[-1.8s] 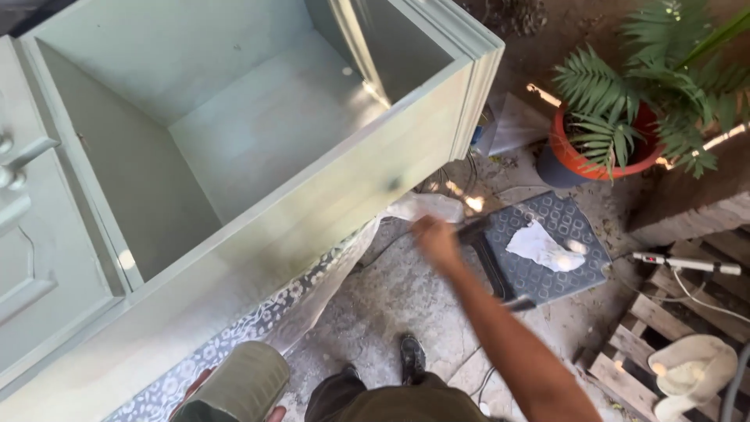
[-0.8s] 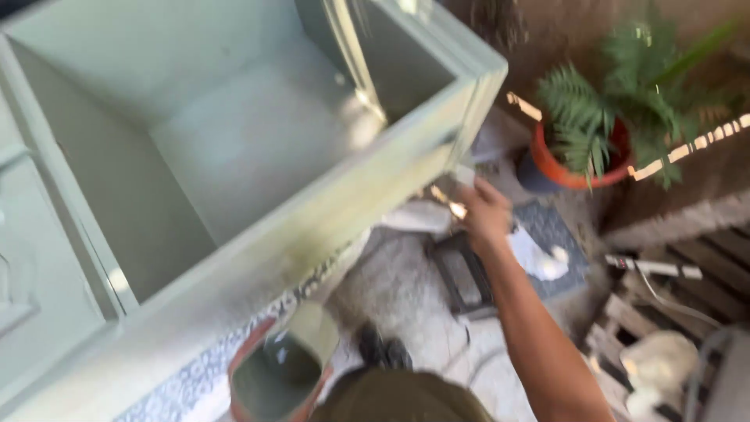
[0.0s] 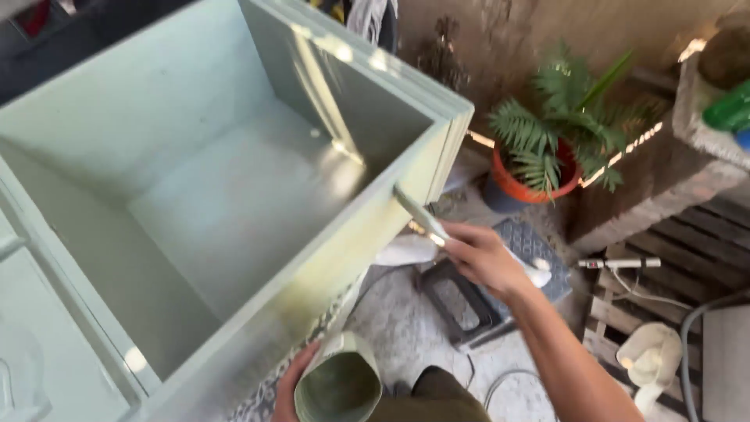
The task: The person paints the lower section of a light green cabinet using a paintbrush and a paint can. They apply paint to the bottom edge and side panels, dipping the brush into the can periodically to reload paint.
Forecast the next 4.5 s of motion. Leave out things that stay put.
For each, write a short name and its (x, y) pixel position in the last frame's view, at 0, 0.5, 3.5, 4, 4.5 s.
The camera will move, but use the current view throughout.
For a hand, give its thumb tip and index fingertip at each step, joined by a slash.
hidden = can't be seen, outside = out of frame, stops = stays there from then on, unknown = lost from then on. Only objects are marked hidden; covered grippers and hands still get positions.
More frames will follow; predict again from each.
green paint container: (339, 380) (342, 369) outside outside outside
white-handled paintbrush: (429, 225) (439, 182) hidden hidden outside
left hand: (336, 394)/(309, 349) (368, 388)/(317, 340) outside outside outside
right hand: (450, 233)/(451, 222) (447, 206)/(450, 208) unknown

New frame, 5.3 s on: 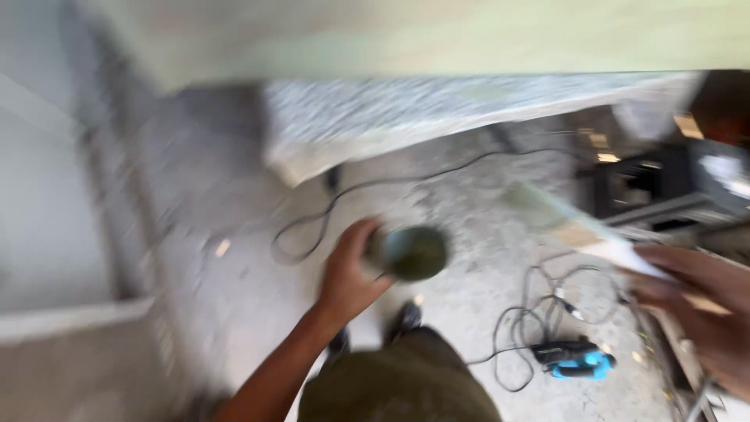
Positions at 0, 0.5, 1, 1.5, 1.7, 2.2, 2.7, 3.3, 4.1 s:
green paint container: (409, 253) (398, 265) (393, 235) (359, 174) (329, 163) (211, 104) (164, 119) (145, 149) (135, 164)
white-handled paintbrush: (598, 243) (439, 269) (413, 228) (386, 162) (352, 139) (300, 121) (223, 31) (324, 46) (370, 61)
left hand: (389, 274)/(378, 223) (385, 283)/(361, 233) (381, 254)/(351, 210) (356, 201)/(318, 155) (332, 191)/(289, 143) (215, 135)/(173, 84) (175, 145)/(122, 103) (160, 175)/(101, 131) (155, 183)/(94, 144)
right hand: (638, 286)/(639, 252) (535, 281)/(484, 281) (459, 236)/(447, 238) (478, 147)/(397, 160) (414, 143)/(371, 136) (322, 153)/(319, 124) (243, 47)/(232, 33) (338, 79)/(334, 55) (367, 90)/(377, 81)

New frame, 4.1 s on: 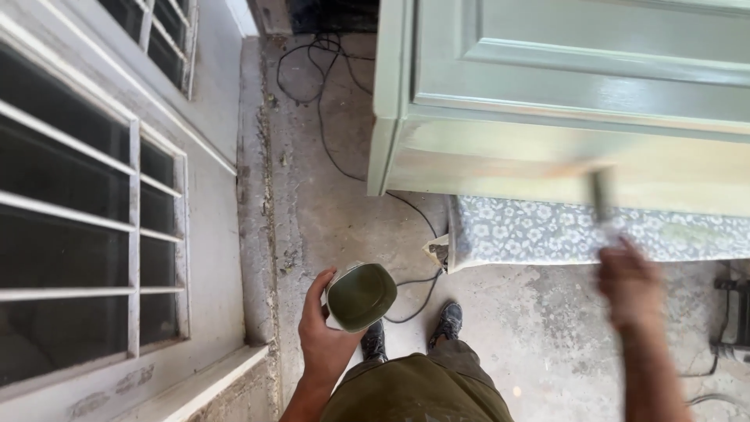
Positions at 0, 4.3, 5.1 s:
green paint container: (360, 297) (351, 244) (343, 257)
white-handled paintbrush: (606, 223) (573, 222) (472, 231)
left hand: (372, 316)/(330, 274) (366, 283)/(350, 213) (340, 259)/(339, 223)
right hand: (602, 257)/(606, 242) (563, 238)/(572, 233) (479, 271)/(465, 271)

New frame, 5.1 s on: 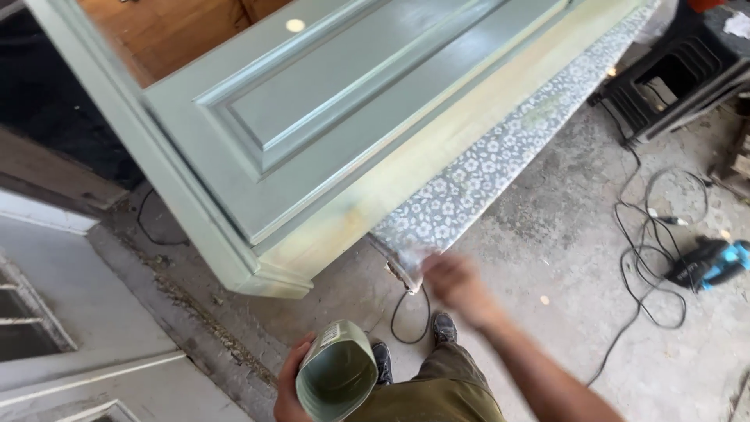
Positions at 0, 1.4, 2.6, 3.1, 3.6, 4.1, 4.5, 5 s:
green paint container: (336, 372) (328, 383) (317, 412) (327, 416) outside outside outside outside
white-handled paintbrush: (412, 258) (433, 183) (406, 236) (362, 258) (401, 235) (368, 269) (364, 272) (376, 258)
left hand: (335, 375)/(309, 348) (342, 388)/(289, 359) (333, 417)/(274, 396) (347, 420)/(281, 404) outside/(277, 415) outside/(276, 412) outside/(263, 421) outside/(270, 413)
right hand: (443, 282)/(434, 295) (456, 204)/(443, 193) (426, 256)/(416, 239) (373, 272)/(365, 249) (420, 251)/(405, 234) (385, 280)/(372, 267) (380, 285)/(367, 272) (385, 268)/(380, 257)

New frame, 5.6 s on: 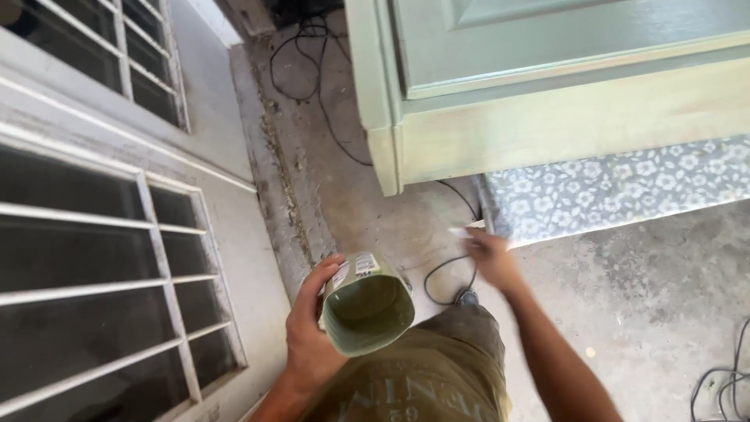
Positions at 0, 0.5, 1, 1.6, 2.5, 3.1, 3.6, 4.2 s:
green paint container: (366, 305) (368, 302) (400, 275) (547, 268) (696, 239) (731, 270) outside outside
white-handled paintbrush: (457, 231) (464, 201) (484, 216) (674, 235) outside outside outside outside
left hand: (377, 320)/(334, 265) (381, 324)/(340, 264) (402, 284)/(382, 238) (552, 295)/(529, 227) (647, 256)/(676, 188) (673, 270)/(714, 206) (724, 270)/(744, 193) outside
right hand: (469, 237)/(467, 226) (477, 217)/(474, 200) (506, 235)/(506, 241) (675, 265)/(686, 254) outside outside outside outside

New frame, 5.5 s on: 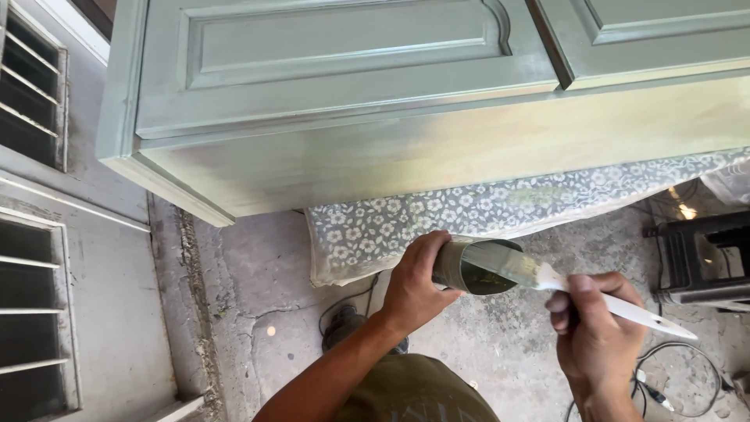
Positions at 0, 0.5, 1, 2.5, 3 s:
green paint container: (477, 265) (459, 256) (438, 231) (262, 308) (260, 307)
white-handled paintbrush: (553, 280) (546, 283) (522, 246) (298, 165) (324, 169)
left hand: (465, 289)/(446, 235) (454, 280)/(438, 226) (429, 260)/(415, 211) (276, 326)/(230, 298) (276, 324)/(227, 294)
right hand: (579, 278)/(581, 295) (571, 301)/(566, 291) (538, 301)/(510, 289) (317, 180)/(314, 174) (340, 190)/(334, 184)

